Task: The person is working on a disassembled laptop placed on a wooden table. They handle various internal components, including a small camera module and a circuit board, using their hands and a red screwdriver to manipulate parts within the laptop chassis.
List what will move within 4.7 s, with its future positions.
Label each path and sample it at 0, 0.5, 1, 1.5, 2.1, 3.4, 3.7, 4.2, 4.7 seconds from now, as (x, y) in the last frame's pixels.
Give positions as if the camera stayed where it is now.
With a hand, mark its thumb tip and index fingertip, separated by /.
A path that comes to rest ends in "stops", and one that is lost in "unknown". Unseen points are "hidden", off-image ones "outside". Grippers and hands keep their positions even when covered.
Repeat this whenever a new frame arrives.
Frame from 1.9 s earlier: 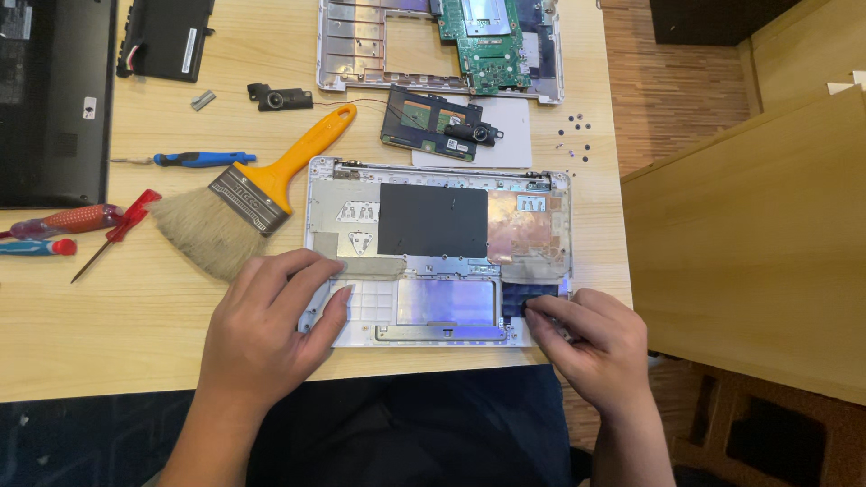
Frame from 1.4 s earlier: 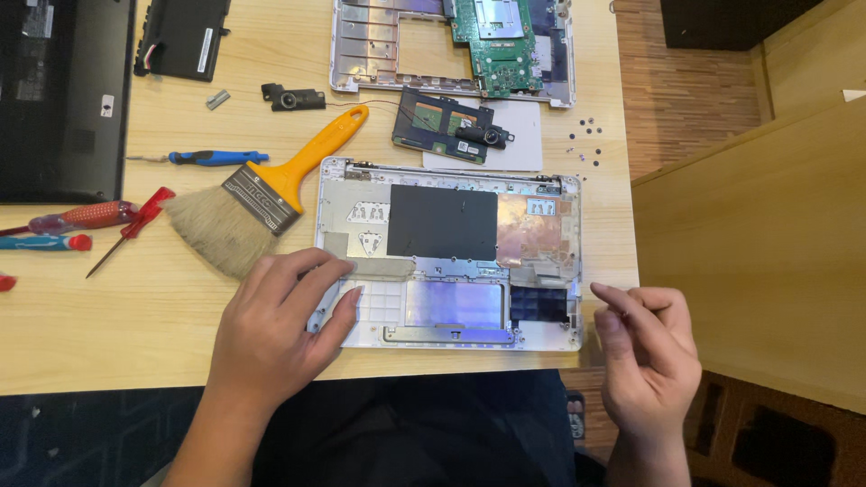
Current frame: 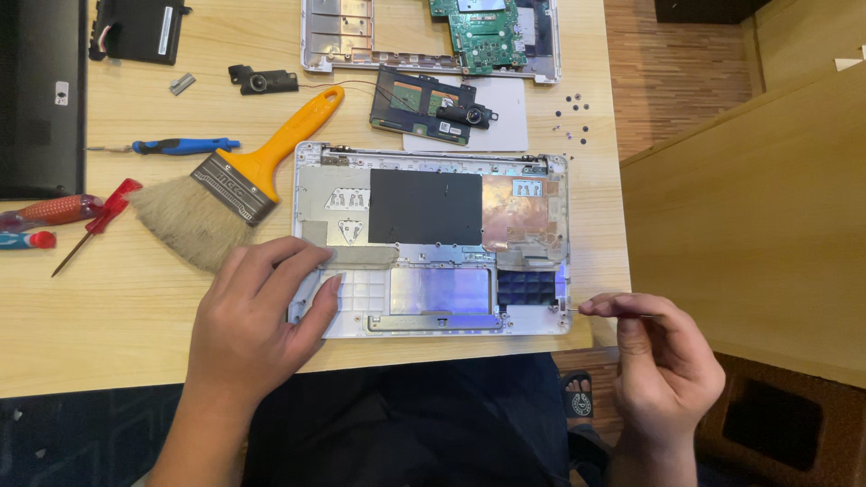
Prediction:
thin red precision screwdriver: (616, 313) (619, 318) (622, 287) (627, 280) (605, 265) (626, 264) (627, 267) (624, 267) (618, 264)
left hand: (333, 272)/(325, 250) (334, 273)/(327, 251) (334, 273)/(326, 252) (335, 273)/(326, 250) (335, 271)/(327, 247) (516, 332)/(500, 273) (514, 335)/(480, 279) (516, 337)/(506, 273) (533, 355)/(545, 273)
right hand: (625, 314)/(619, 305) (617, 318)/(608, 312) (613, 284)/(626, 279) (611, 274)/(618, 272) (611, 263)/(617, 262) (631, 263)/(630, 258) (629, 266)/(630, 258) (630, 265)/(630, 259) (622, 263)/(621, 257)

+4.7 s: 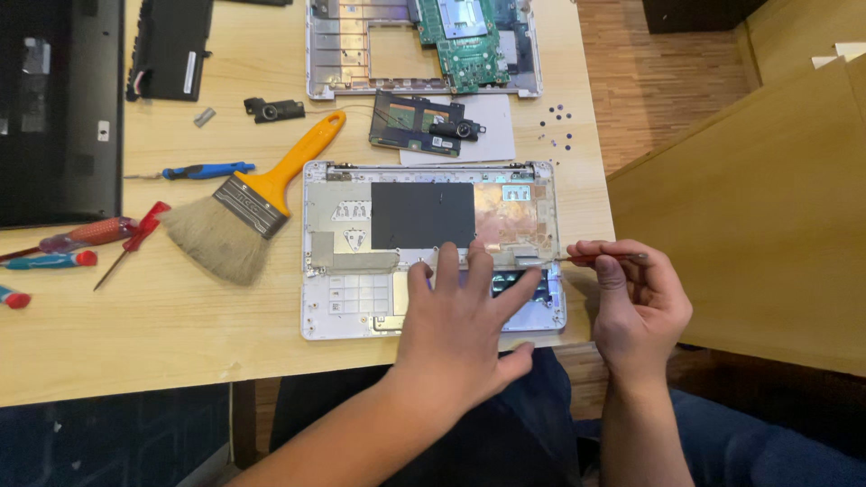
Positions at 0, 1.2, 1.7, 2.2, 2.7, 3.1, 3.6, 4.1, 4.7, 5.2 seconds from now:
left hand: (528, 348)/(534, 269) (331, 321)/(310, 268) (319, 321)/(298, 271) (314, 319)/(305, 279) (315, 315)/(307, 285) (313, 313)/(296, 289) (314, 312)/(307, 275) (311, 311)/(305, 276) (300, 305)/(303, 272) (322, 273)/(338, 180)
right hand: (604, 256)/(604, 251) (615, 257)/(616, 250) (370, 295)/(361, 259) stops

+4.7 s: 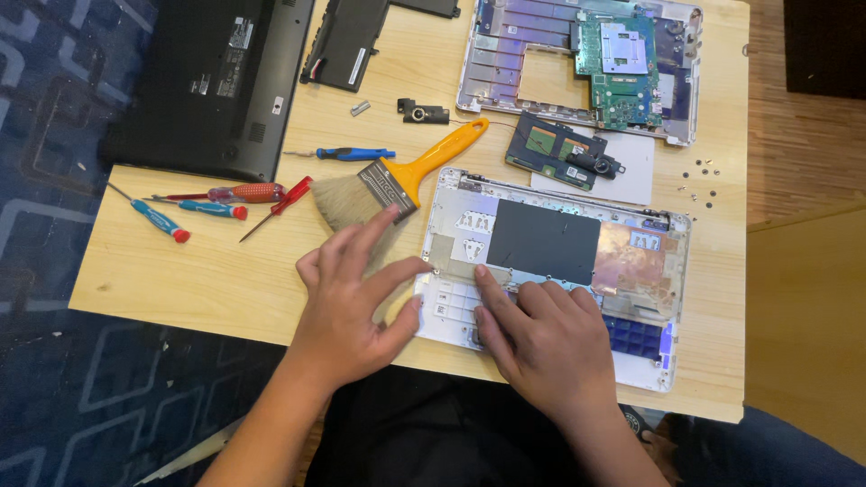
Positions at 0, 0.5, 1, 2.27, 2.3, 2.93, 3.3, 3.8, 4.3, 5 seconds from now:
left hand: (419, 303)/(428, 272) (437, 275)/(475, 191) (437, 267)/(485, 217) (429, 275)/(438, 184) (429, 275)/(439, 185) (430, 273)/(433, 205) (422, 258)/(430, 204) (427, 247)/(427, 199) (439, 253)/(445, 218) (444, 256)/(448, 212)
right hand: (480, 312)/(480, 270) (482, 314)/(480, 273) (482, 314)/(482, 277) (482, 313)/(482, 274) (482, 313)/(482, 274) (481, 313)/(481, 274) (482, 313)/(483, 274) (483, 312)/(483, 274) (485, 316)/(491, 276) (479, 326)/(492, 286)

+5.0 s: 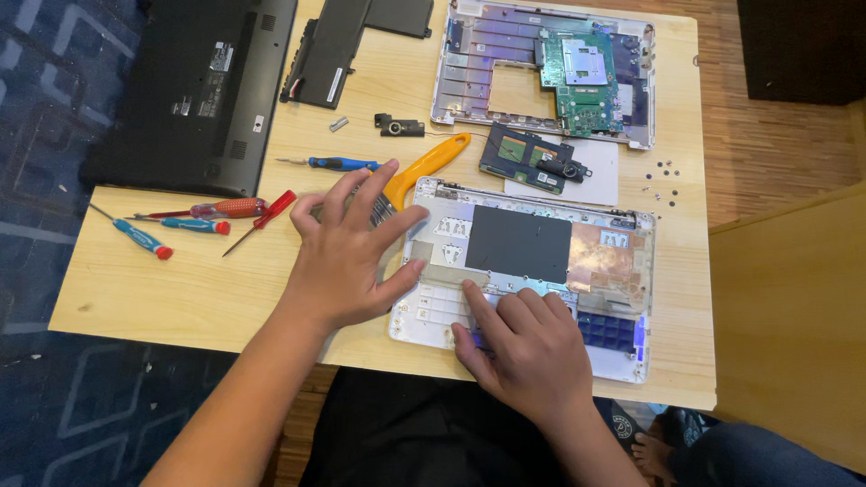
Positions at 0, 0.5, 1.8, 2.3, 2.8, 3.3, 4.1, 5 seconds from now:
left hand: (421, 260)/(423, 218) (393, 252)/(377, 218) (490, 136)/(495, 112) (485, 134)/(488, 132) (489, 131)/(488, 135) (489, 136)/(490, 140) (489, 143)/(493, 144) (489, 144)/(494, 144)
right hand: (457, 326)/(468, 287) (457, 327)/(468, 290) (599, 308)/(626, 276) (686, 186)/(686, 184) (695, 188)/(689, 184) (685, 194)/(681, 180) (657, 201)/(661, 204) (663, 201)/(677, 200)

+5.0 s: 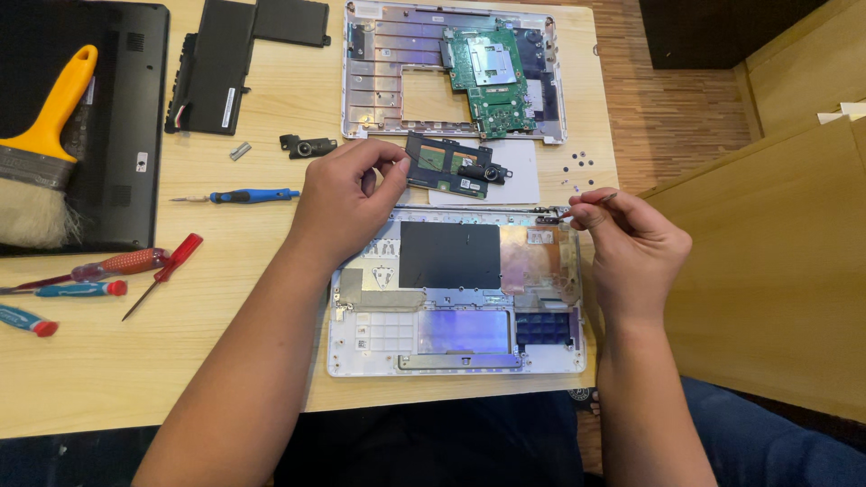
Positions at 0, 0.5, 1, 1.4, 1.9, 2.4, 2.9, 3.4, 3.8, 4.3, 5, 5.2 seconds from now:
thin red precision screwdriver: (585, 207) (573, 208) (572, 212) (569, 210) (572, 209) (565, 216) (565, 213) (589, 224) (569, 204) (572, 206) (587, 194) (594, 242)
right hand: (577, 198)/(589, 196) (560, 200)/(561, 201) (575, 199)/(565, 204) (568, 200)/(557, 202) (553, 206)/(565, 201) (569, 199)/(551, 205) (544, 211)/(554, 208) (567, 199)/(583, 214) (547, 195)/(552, 198) (548, 201)/(560, 206) (588, 199)/(585, 180) (590, 248)/(579, 217)

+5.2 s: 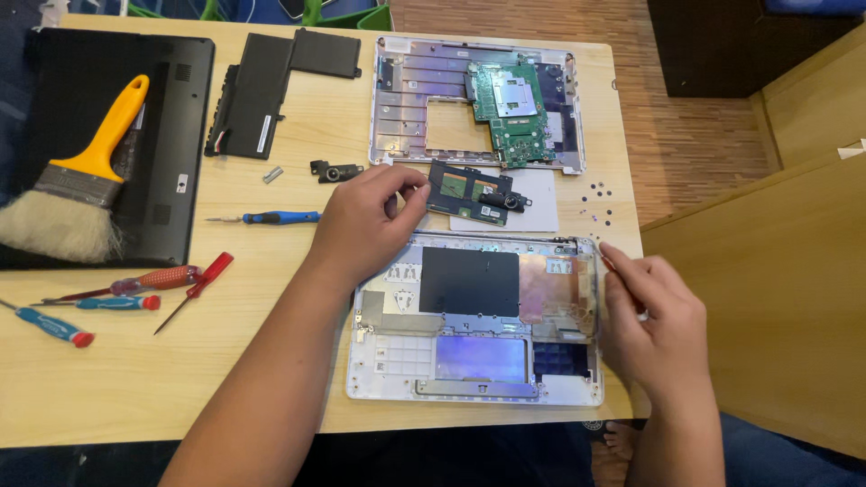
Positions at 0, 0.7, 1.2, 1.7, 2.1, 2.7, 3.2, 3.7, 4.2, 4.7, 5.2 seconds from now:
thin red precision screwdriver: (616, 273) (604, 284) (600, 287) (596, 288) (619, 288) (602, 284) (608, 286) (608, 285) (598, 286) (626, 274) (619, 274)
left hand: (420, 195)/(427, 194) (452, 212)/(455, 210) (451, 211)/(453, 209) (451, 213)/(453, 211) (452, 211)/(453, 210) (451, 213)/(453, 211) (451, 212)/(453, 211) (452, 213)/(454, 212) (452, 213)/(454, 212) (446, 219)/(449, 221) (452, 216)/(453, 213)
right hand: (612, 279)/(600, 248) (594, 281)/(596, 279) (591, 279)/(591, 279) (590, 281)/(586, 281) (612, 281)/(611, 281) (596, 277)/(595, 279) (603, 276)/(598, 279) (603, 275)/(599, 280) (592, 276)/(591, 280) (624, 274)/(617, 267) (619, 271)/(615, 261)

